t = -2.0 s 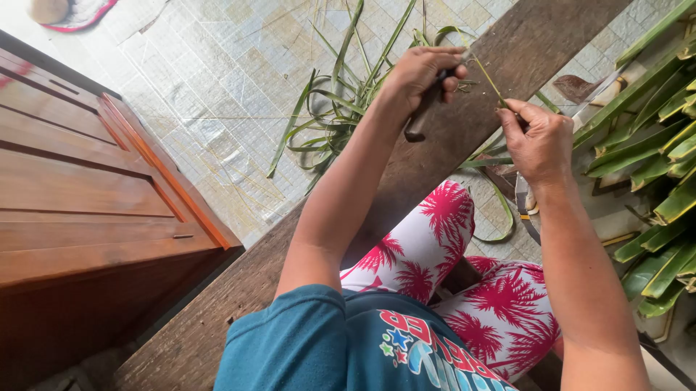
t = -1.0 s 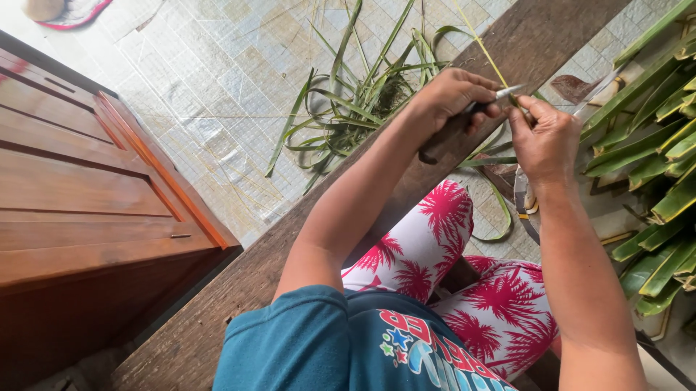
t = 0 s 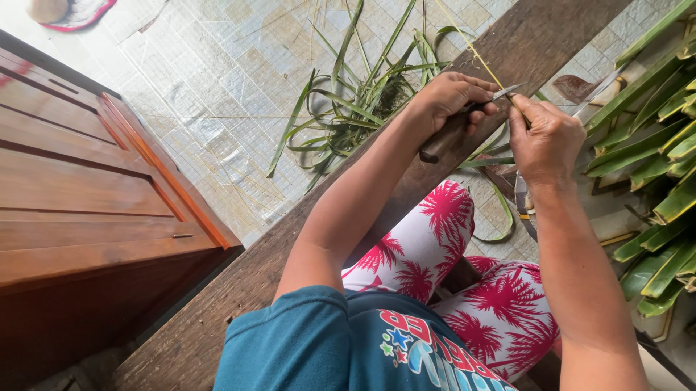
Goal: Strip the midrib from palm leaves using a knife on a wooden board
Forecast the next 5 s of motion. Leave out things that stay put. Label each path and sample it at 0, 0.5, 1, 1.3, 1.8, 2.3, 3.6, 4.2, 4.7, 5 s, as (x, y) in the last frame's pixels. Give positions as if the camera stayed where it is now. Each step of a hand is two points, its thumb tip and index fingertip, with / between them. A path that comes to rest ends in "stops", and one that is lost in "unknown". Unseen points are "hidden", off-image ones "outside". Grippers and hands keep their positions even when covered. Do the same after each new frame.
small knife with wooden handle: (461, 122) (463, 122) (441, 102) (466, 119) (441, 104) (460, 116) (461, 134) (463, 132) (463, 129) (455, 125)
thin yellow-green palm midrib: (488, 71) (488, 71) (489, 79) (475, 70) (479, 77) (485, 64) (493, 64) (509, 65) (497, 69) (494, 67)
left hand: (489, 94)/(497, 91) (493, 96)/(503, 94) (463, 61)/(470, 66) (491, 90)/(496, 97) (469, 69)/(470, 79) (489, 85)/(496, 85) (489, 108)/(493, 102) (493, 105)/(497, 100) (493, 103)/(498, 100) (484, 94)/(483, 91)
right hand: (519, 109)/(517, 94) (519, 109)/(518, 95) (515, 108)/(515, 97) (514, 98)/(518, 89) (514, 106)/(514, 93) (514, 106)/(520, 94) (503, 114)/(499, 137) (513, 117)/(507, 134) (511, 122)/(503, 121) (506, 124)/(497, 123)

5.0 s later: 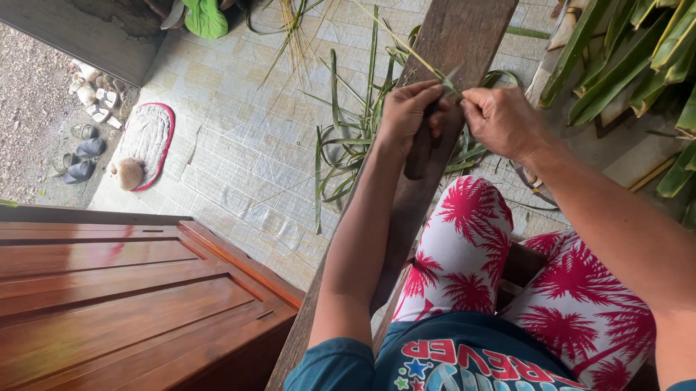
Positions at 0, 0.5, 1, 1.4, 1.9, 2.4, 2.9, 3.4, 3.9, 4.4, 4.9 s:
small knife with wooden handle: (427, 125) (424, 130) (404, 121) (421, 128) (418, 128) (411, 125) (389, 120) (408, 126) (374, 114) (410, 128) (378, 118)
thin yellow-green palm midrib: (425, 64) (429, 68) (426, 78) (425, 64) (425, 63) (421, 69) (421, 72) (418, 72) (417, 78) (415, 67) (419, 84)
left hand: (436, 86)/(438, 81) (438, 95)/(444, 87) (412, 80)/(416, 74) (434, 92)/(440, 84) (433, 94)/(442, 82) (424, 90)/(428, 82) (390, 81)/(398, 70) (421, 91)/(426, 82) (373, 76)/(378, 66) (423, 94)/(430, 84) (380, 77)/(387, 69)
right hand: (467, 105)/(460, 107) (466, 102)/(458, 108) (461, 107)/(451, 120) (463, 100)/(454, 102) (459, 93)/(451, 98) (457, 95)/(450, 105) (454, 106)/(448, 111) (454, 99)/(447, 100) (454, 105)/(449, 118) (454, 99)/(451, 118) (451, 111)/(447, 120)

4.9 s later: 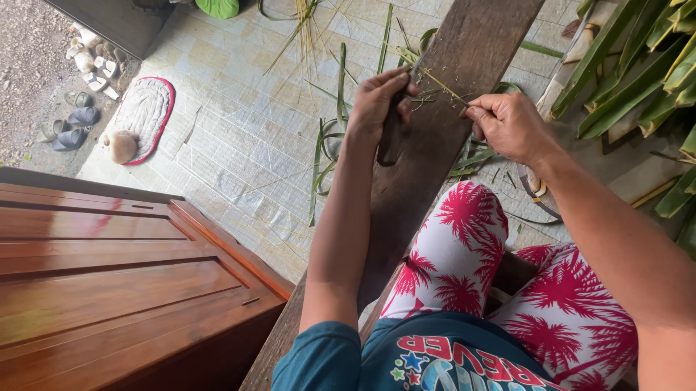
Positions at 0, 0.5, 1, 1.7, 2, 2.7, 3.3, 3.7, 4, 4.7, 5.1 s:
small knife with wooden handle: (395, 115) (420, 126) (429, 128) (438, 131) (408, 122) (427, 125) (437, 131) (436, 126) (433, 126) (402, 110) (429, 129)
thin yellow-green palm midrib: (440, 85) (434, 71) (439, 71) (436, 75) (440, 81) (442, 62) (448, 59) (455, 58) (448, 61) (443, 77) (439, 67)
left hand: (401, 74)/(409, 66) (435, 91)/(440, 81) (445, 95)/(450, 84) (452, 96)/(459, 92) (414, 80)/(422, 75) (440, 88)/(448, 75) (452, 94)/(458, 86) (454, 89)/(464, 77) (452, 90)/(462, 78) (403, 71)/(412, 60) (448, 89)/(457, 84)
right hand: (469, 114)/(464, 123) (478, 104)/(469, 96) (479, 102)/(474, 96) (484, 100)/(478, 89) (481, 105)/(473, 94) (471, 108)/(465, 107) (479, 97)/(467, 110) (483, 95)/(473, 99) (479, 98)/(477, 92) (475, 103)/(472, 100) (480, 98)/(477, 90)

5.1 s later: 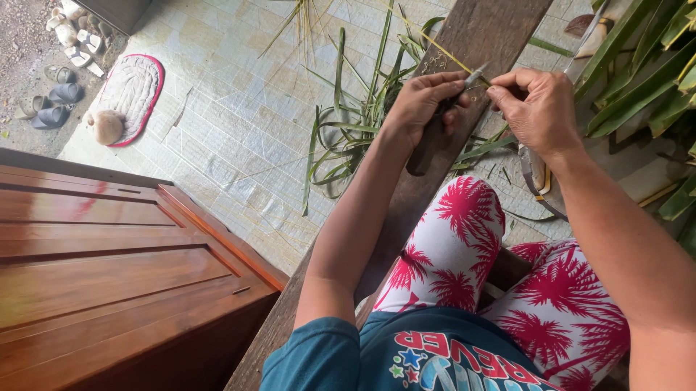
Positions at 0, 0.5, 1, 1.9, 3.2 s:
small knife with wooden handle: (437, 122) (435, 122) (416, 115) (409, 109) (382, 96)
thin yellow-green palm midrib: (451, 58) (453, 60) (455, 72) (453, 73) (457, 67)
left hand: (459, 82)/(469, 76) (455, 81)/(466, 75) (430, 71)/(440, 66) (417, 67)/(426, 61) (372, 54)/(380, 45)
right hand: (492, 92)/(489, 84) (494, 91)/(491, 83) (488, 98)/(484, 93) (493, 93)/(490, 91) (509, 81)/(504, 76)

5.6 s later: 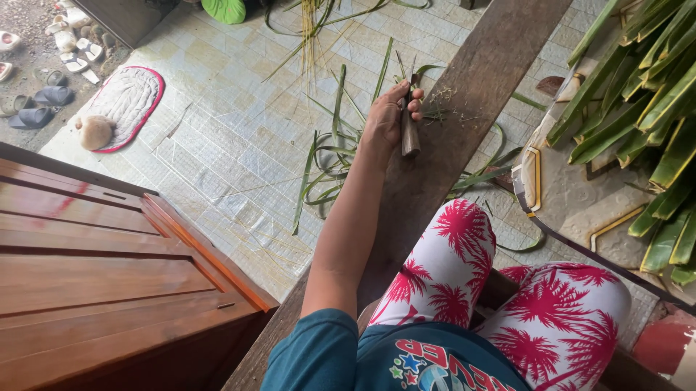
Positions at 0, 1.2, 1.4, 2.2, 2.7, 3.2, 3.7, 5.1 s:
small knife with wooden handle: (410, 112) (426, 139) (424, 138) (415, 126) (437, 147) (406, 124) (435, 142) (408, 137)
thin yellow-green palm midrib: hidden (509, 181) (512, 188) (520, 189) (518, 189) (519, 191) (520, 196) (529, 197)
left hand: (405, 79)/(409, 82) (442, 112)/(454, 104) (439, 110)/(451, 101) (421, 93)/(428, 83) (456, 115)/(468, 107) (414, 90)/(418, 76) (453, 116)/(464, 109) (423, 93)/(432, 86)
right hand: (660, 175)/(637, 152) (476, 129)/(465, 128) (473, 132)/(462, 131) (482, 127)/(469, 128) (483, 126)/(470, 125) (480, 133)/(466, 132) stops

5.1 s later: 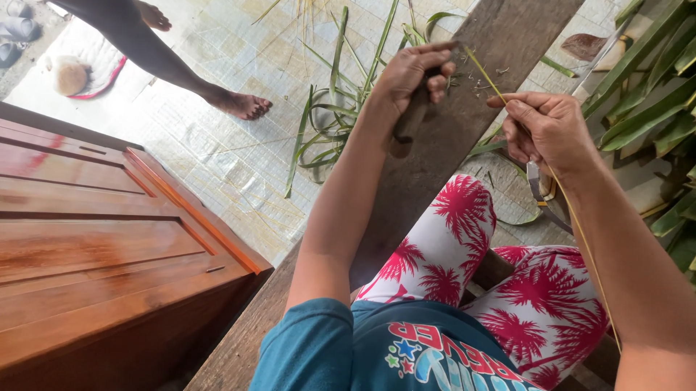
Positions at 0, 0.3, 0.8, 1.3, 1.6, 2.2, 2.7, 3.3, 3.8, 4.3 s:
small knife with wooden handle: (420, 101) (439, 102) (450, 104) (409, 94) (453, 107) (428, 96) (457, 112) (423, 95) (446, 104) (435, 99)
left hand: (442, 48)/(452, 40) (468, 69)/(482, 58) (475, 75)/(489, 70) (434, 44)/(445, 32) (481, 80)/(496, 71) (453, 51)/(466, 41) (487, 85)/(502, 77) (446, 46)/(462, 33) (472, 70)/(486, 61) (464, 61)/(476, 49)
right hand: (511, 102)/(494, 102) (516, 95)/(504, 91) (506, 98)/(497, 94) (509, 98)/(499, 96) (511, 95)/(505, 92) (507, 103)/(499, 100) stops

